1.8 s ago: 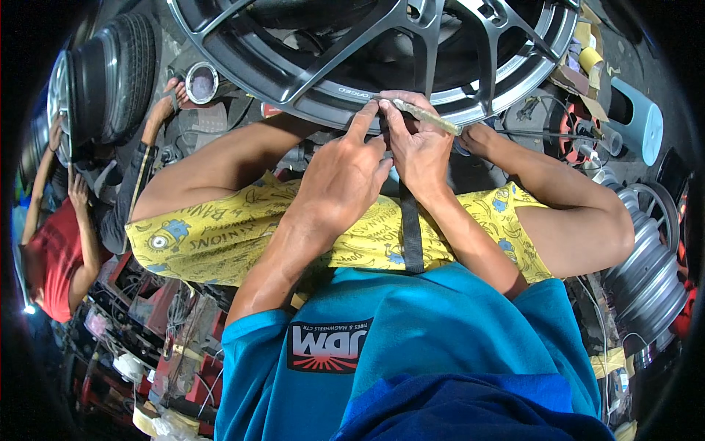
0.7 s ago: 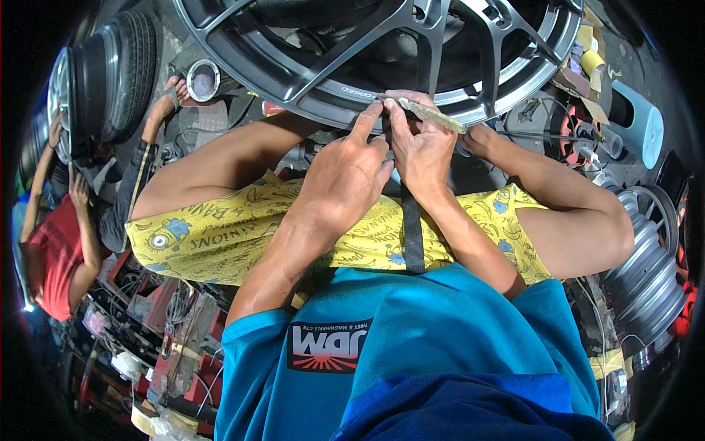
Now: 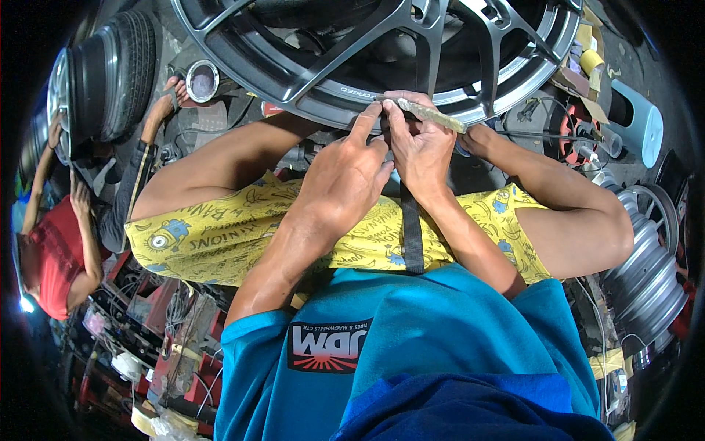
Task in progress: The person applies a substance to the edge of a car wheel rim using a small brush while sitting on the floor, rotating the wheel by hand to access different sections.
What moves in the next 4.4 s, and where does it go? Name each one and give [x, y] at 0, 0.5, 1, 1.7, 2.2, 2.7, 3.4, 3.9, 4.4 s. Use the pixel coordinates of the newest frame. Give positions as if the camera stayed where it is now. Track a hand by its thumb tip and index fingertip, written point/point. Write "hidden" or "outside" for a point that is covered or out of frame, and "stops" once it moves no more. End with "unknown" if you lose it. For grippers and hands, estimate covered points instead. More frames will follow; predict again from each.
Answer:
small pointed tool with tape-wrapped handle: [426, 112] [425, 114] [424, 113] [426, 114] [423, 113] [422, 108] [444, 137] [414, 135] [408, 133]
left hand: [384, 170]/[379, 155] [384, 169]/[377, 156] [382, 168]/[380, 147] [383, 169]/[379, 151] [383, 168]/[382, 144] [382, 167]/[379, 150] [384, 160]/[367, 155] [375, 158]/[359, 154] [374, 162]/[357, 162]
right hand: [391, 105]/[389, 99] [390, 104]/[386, 100] [389, 102]/[385, 97] [391, 103]/[387, 99] [387, 105]/[384, 99] [385, 102]/[383, 97] [403, 112]/[408, 103] [387, 115]/[399, 114] [385, 112]/[397, 116]

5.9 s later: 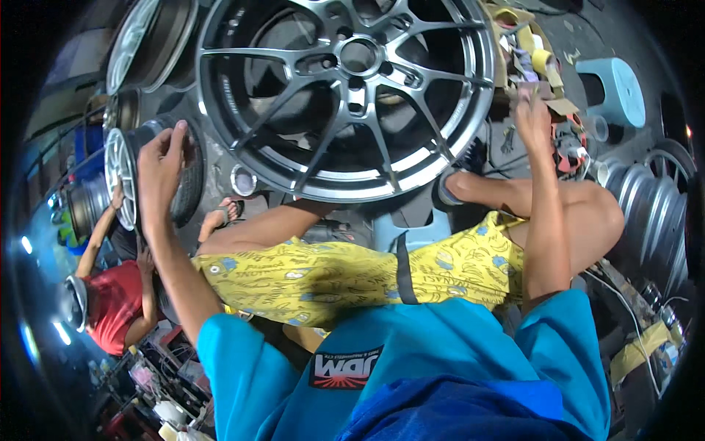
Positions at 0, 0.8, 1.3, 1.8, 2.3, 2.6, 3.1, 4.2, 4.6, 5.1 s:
gunmetal grey multi-spoke alloy wheel rim: [358, 57] [351, 51] [354, 57] [347, 63] [349, 65] [350, 62] [360, 52] [341, 80] [331, 85] [340, 84]
small pointed tool with tape-wrapped handle: [527, 96] [489, 121] [479, 138] [478, 129] [458, 132] [440, 137] [513, 107] [496, 198] [491, 188] [494, 177]
left hand: [185, 128]/[190, 149] [192, 89]/[204, 98] [172, 100]/[189, 100] [228, 161]/[239, 162] [264, 166]/[239, 157] [254, 146]/[237, 148] [287, 153]/[261, 145] [225, 151]/[226, 142] [232, 162]/[226, 148] [188, 119]/[193, 114]
right hand: [512, 90]/[511, 95] [475, 117]/[469, 125] [455, 132]/[457, 166] [439, 127]/[441, 116] [424, 134]/[422, 125] [408, 139]/[408, 135] [497, 102]/[488, 110] [483, 171]/[472, 176] [480, 170]/[464, 179] [480, 169]/[469, 176]

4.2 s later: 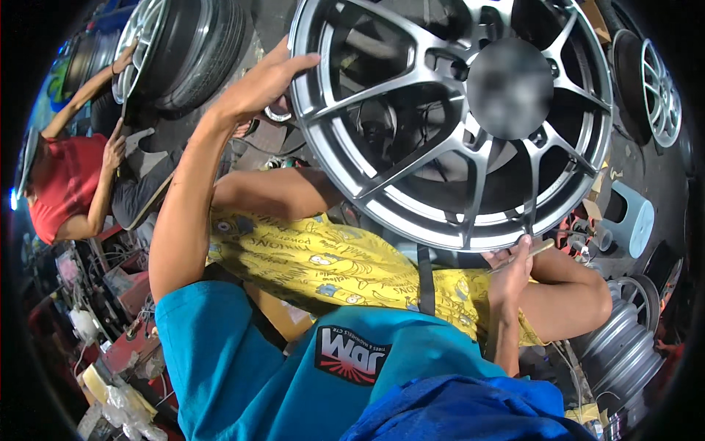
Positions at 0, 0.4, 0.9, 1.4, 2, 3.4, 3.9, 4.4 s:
small pointed tool with tape-wrapped handle: [525, 256] [526, 246] [529, 237] [544, 248] [541, 244] [384, 48] [382, 54] [384, 45]
left hand: [314, 59]/[309, 50] [321, 76]/[310, 56] outside outside outside [387, 139]/[376, 125] [389, 126]/[373, 108] [390, 116]/[378, 99]
right hand: [530, 230]/[514, 226] [528, 228]/[507, 225] [525, 225]/[507, 223] [538, 233]/[521, 228] [536, 231]/[517, 228] [362, 37]/[373, 25] [344, 50]/[362, 38] [346, 43]/[363, 33]

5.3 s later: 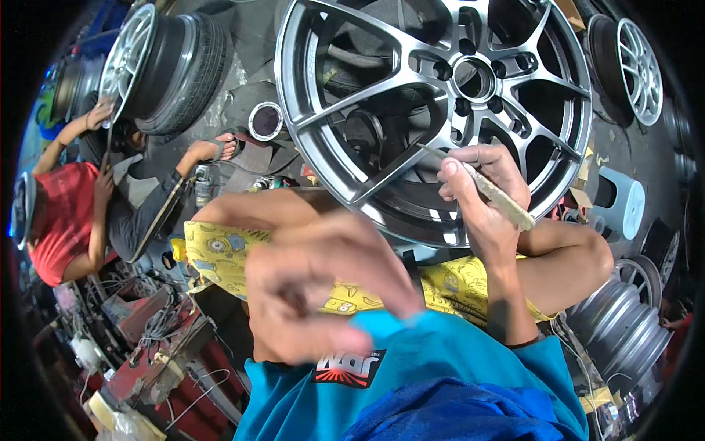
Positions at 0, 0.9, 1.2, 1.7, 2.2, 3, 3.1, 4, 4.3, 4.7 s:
gunmetal grey multi-spoke alloy wheel rim: [469, 80] [466, 77] [468, 80] [465, 79] [468, 76] [445, 88] [441, 85] [426, 139] stops
small pointed tool with tape-wrapped handle: [488, 190] [578, 213] [572, 216] [559, 212] [590, 190] [570, 180] [564, 182] [593, 174] [504, 231] [459, 211]
left hand: [380, 311]/[395, 303] [358, 197]/[368, 205] [364, 200]/[369, 209] [298, 11]/[289, 17] outside [289, 15]/[272, 22] [283, 19]/[264, 25] [494, 412]/[492, 387] [505, 390]/[506, 366] [438, 255]/[434, 246]
right hand: [447, 163]/[453, 156] [577, 195]/[566, 185] [574, 197]/[563, 185] [554, 192]/[543, 189] [575, 166]/[571, 161] [557, 154]/[552, 154] [551, 157]/[545, 157] [576, 146]/[575, 138] [481, 206]/[483, 194] [437, 198]/[437, 189]

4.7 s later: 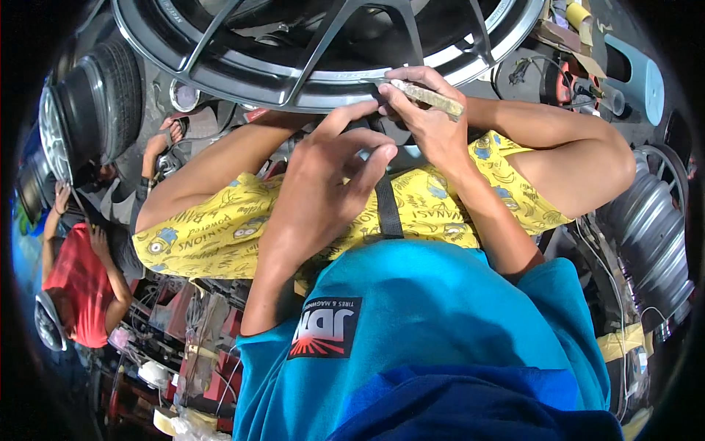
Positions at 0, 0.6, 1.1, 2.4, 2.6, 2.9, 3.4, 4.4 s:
small pointed tool with tape-wrapped handle: [423, 95] [420, 93] [417, 88] [407, 87] [408, 88] [408, 86] [410, 93] [402, 87]
left hand: [395, 165]/[388, 153] [399, 143]/[384, 136] [397, 143]/[382, 126] [383, 148]/[374, 127] stops
right hand: [385, 88]/[386, 76] [384, 84]/[381, 77] [381, 82]/[377, 77] [376, 85]/[372, 79] [377, 85]/[373, 79] [377, 85]/[373, 78] [378, 87]/[375, 77] [375, 88]/[368, 83]

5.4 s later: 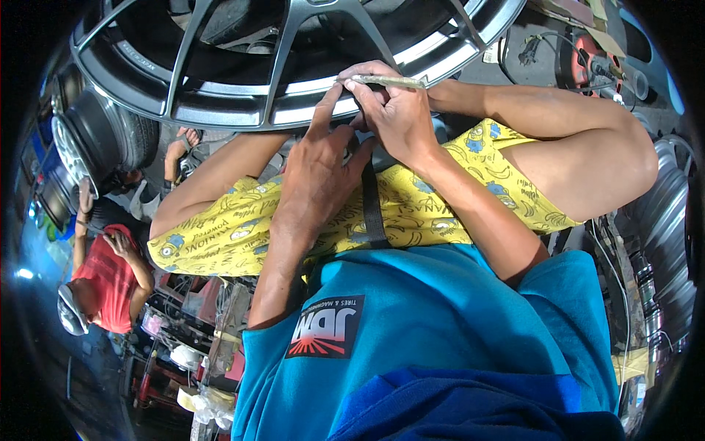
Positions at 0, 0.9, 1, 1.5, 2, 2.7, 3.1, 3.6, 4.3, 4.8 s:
left hand: [368, 146]/[359, 129] [369, 146]/[362, 121] [368, 146]/[362, 121] [368, 145]/[361, 124] [368, 145]/[360, 124] [368, 145]/[361, 126] [354, 136]/[342, 126] [366, 144]/[354, 133] [366, 143]/[358, 127] [366, 144]/[357, 128]

